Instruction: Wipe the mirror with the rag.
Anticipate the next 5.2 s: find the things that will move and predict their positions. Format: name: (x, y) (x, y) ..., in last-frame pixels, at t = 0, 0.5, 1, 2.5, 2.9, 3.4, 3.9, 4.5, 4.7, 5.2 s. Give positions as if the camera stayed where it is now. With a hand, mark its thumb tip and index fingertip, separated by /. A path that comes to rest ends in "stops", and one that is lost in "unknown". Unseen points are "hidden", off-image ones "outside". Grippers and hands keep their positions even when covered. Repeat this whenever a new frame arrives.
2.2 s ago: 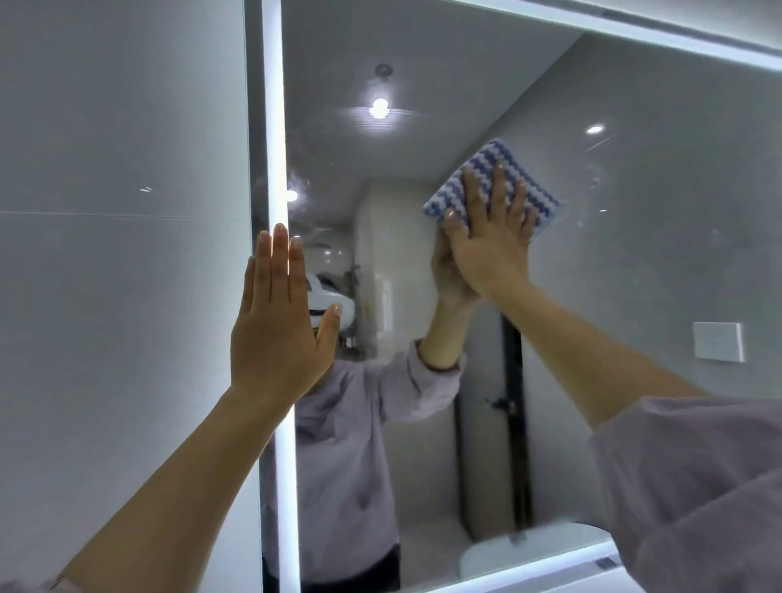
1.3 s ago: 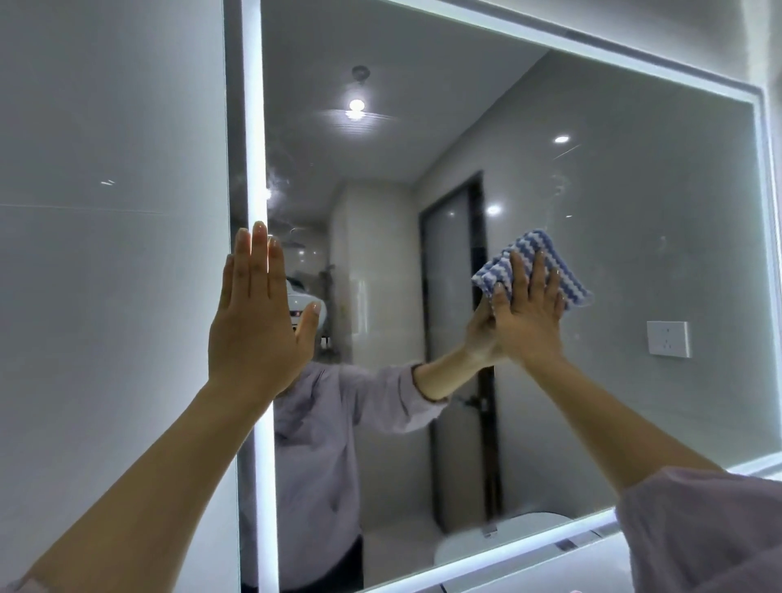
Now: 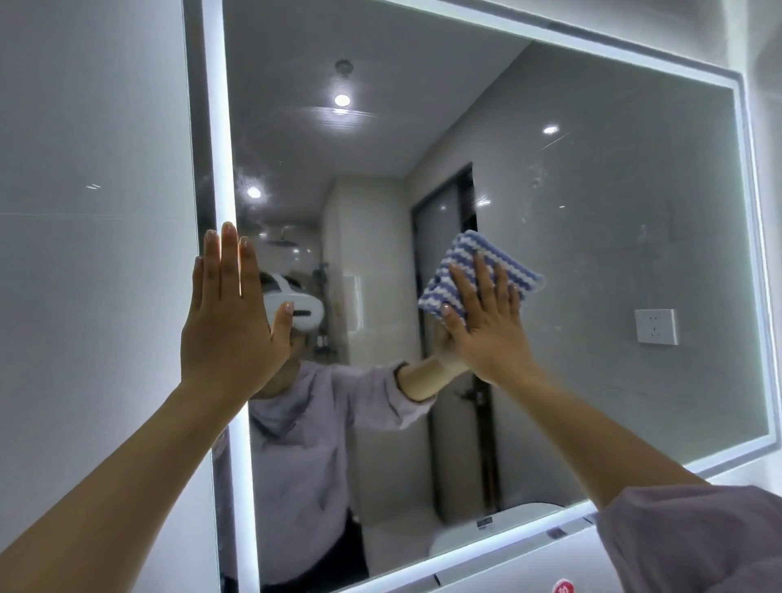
blue and white zigzag rag: (478, 279) (522, 281) (527, 286) (566, 189) (493, 191) (537, 170) (568, 164) (444, 162) (482, 141) (569, 141)
left hand: (295, 300)/(243, 233) (316, 310)/(273, 262) (453, 321)/(410, 261) (450, 296)/(402, 245) (455, 296)/(407, 243) stops
right hand: (445, 308)/(456, 264) (486, 307)/(501, 264) (496, 317)/(507, 270) (534, 212)/(540, 174) (463, 220)/(458, 177) (508, 192)/(507, 152) (533, 178)/(545, 142) (424, 195)/(408, 152) (457, 168)/(445, 127) (536, 150)/(547, 116)

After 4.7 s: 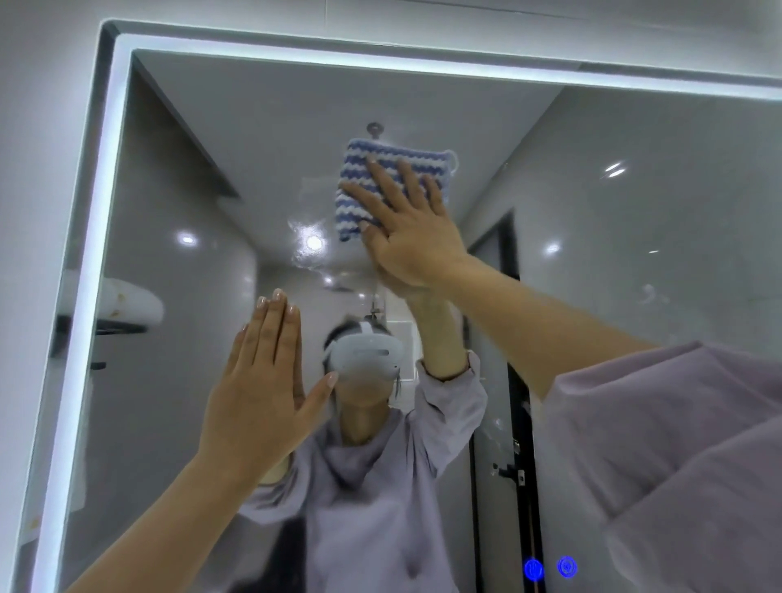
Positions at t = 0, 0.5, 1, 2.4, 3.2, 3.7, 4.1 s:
blue and white zigzag rag: (393, 190) (524, 183) (316, 206) (336, 233) (481, 266) (409, 344) (527, 334)
right hand: (363, 220)/(350, 177) (481, 195)/(495, 157) (282, 242)/(274, 191) (296, 272)/(293, 221) (434, 285)/(453, 240) (378, 385)/(369, 335) (495, 370)/(491, 322)

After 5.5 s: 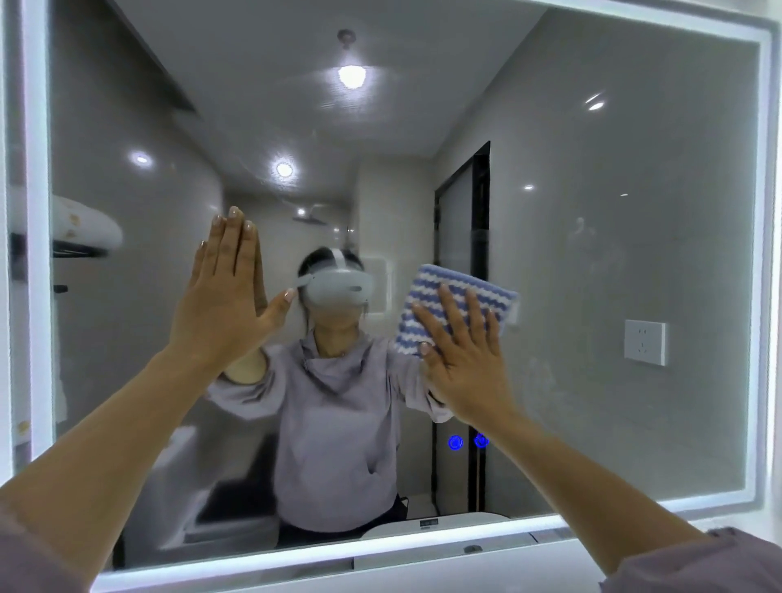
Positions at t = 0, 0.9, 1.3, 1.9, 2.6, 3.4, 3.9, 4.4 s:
blue and white zigzag rag: (455, 314) (377, 353) (372, 359) (539, 337) (382, 412) (521, 358) (459, 381) (549, 377)
left hand: (292, 292)/(242, 222) (294, 286)/(244, 219) (293, 289)/(243, 220) (292, 288)/(242, 222) (290, 287)/(243, 217) (288, 290)/(244, 219) (289, 292)/(242, 223) (428, 400)/(383, 334)
right hand: (427, 343)/(423, 303) (336, 384)/(345, 333) (344, 392)/(335, 347) (506, 349)/(526, 318) (344, 440)/(353, 393) (492, 370)/(513, 339) (426, 411)/(436, 364) (528, 408)/(517, 368)

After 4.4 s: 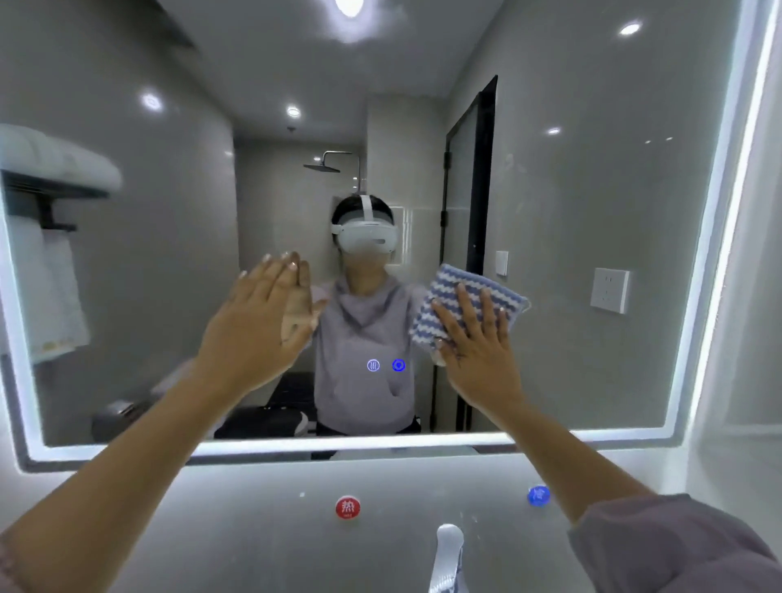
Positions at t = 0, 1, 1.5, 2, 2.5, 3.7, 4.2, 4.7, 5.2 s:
blue and white zigzag rag: (468, 312) (454, 388) (506, 368) (558, 343) (454, 376) (546, 359) (469, 398) (574, 387) (440, 397)
left hand: (315, 318)/(291, 262) (371, 383)/(350, 325) (400, 380)/(376, 330) (389, 372)/(360, 320) (391, 351)/(367, 297) (431, 314)/(389, 254) stops
right hand: (443, 339)/(441, 303) (429, 420)/(424, 383) (483, 383)/(493, 349) (525, 348)/(550, 330) (419, 407)/(424, 367) (497, 375)/(536, 339) (438, 425)/(440, 389) (541, 410)/(560, 372) (412, 429)/(412, 389)

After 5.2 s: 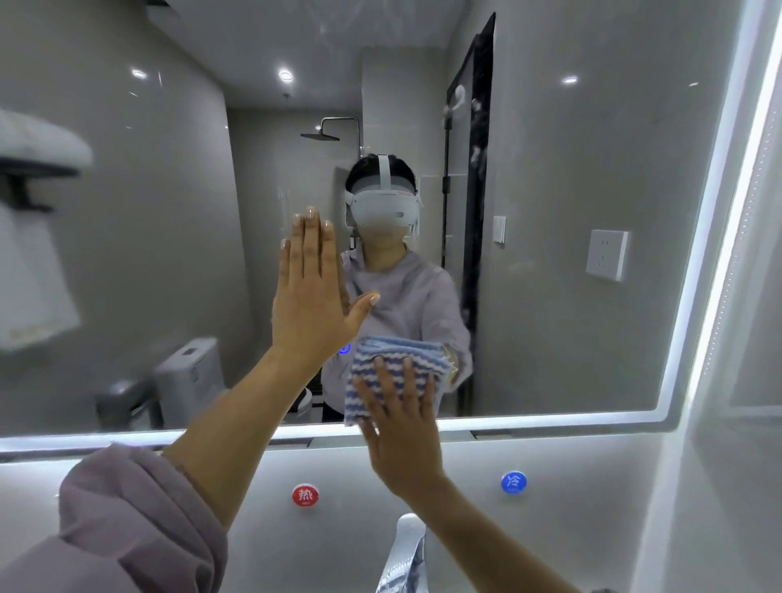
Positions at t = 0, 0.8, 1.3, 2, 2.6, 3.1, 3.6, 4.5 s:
blue and white zigzag rag: (396, 380) (576, 324) (491, 337) (496, 355) (586, 363) (477, 376) (574, 384) (519, 359)
right hand: (364, 414)/(364, 371) (534, 346)/(553, 308) (451, 364)/(465, 320) (465, 382)/(463, 343) (544, 370)/(578, 343) (439, 407)/(447, 363) (537, 407)/(553, 367) (478, 389)/(489, 349)

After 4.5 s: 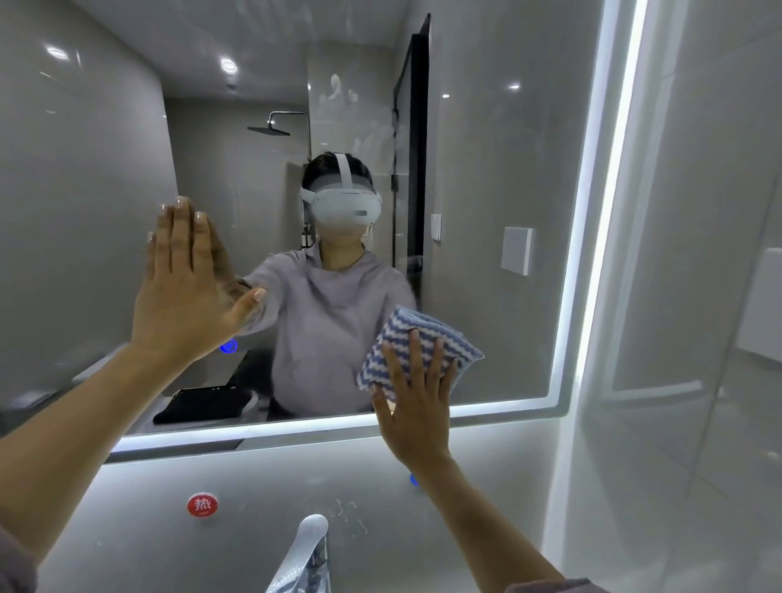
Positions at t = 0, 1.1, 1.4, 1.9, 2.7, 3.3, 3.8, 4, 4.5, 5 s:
blue and white zigzag rag: (418, 352) (503, 339) (427, 320) (520, 299) (403, 268) (522, 252) (505, 251) (399, 244) (384, 224) (572, 222)
right hand: (377, 384)/(389, 343) (461, 341)/(496, 318) (385, 350)/(404, 303) (482, 307)/(517, 273) (359, 300)/(384, 252) (479, 263)/(513, 231) (460, 258)/(502, 230) (353, 271)/(374, 228) (337, 254)/(344, 209) (535, 227)/(578, 201)

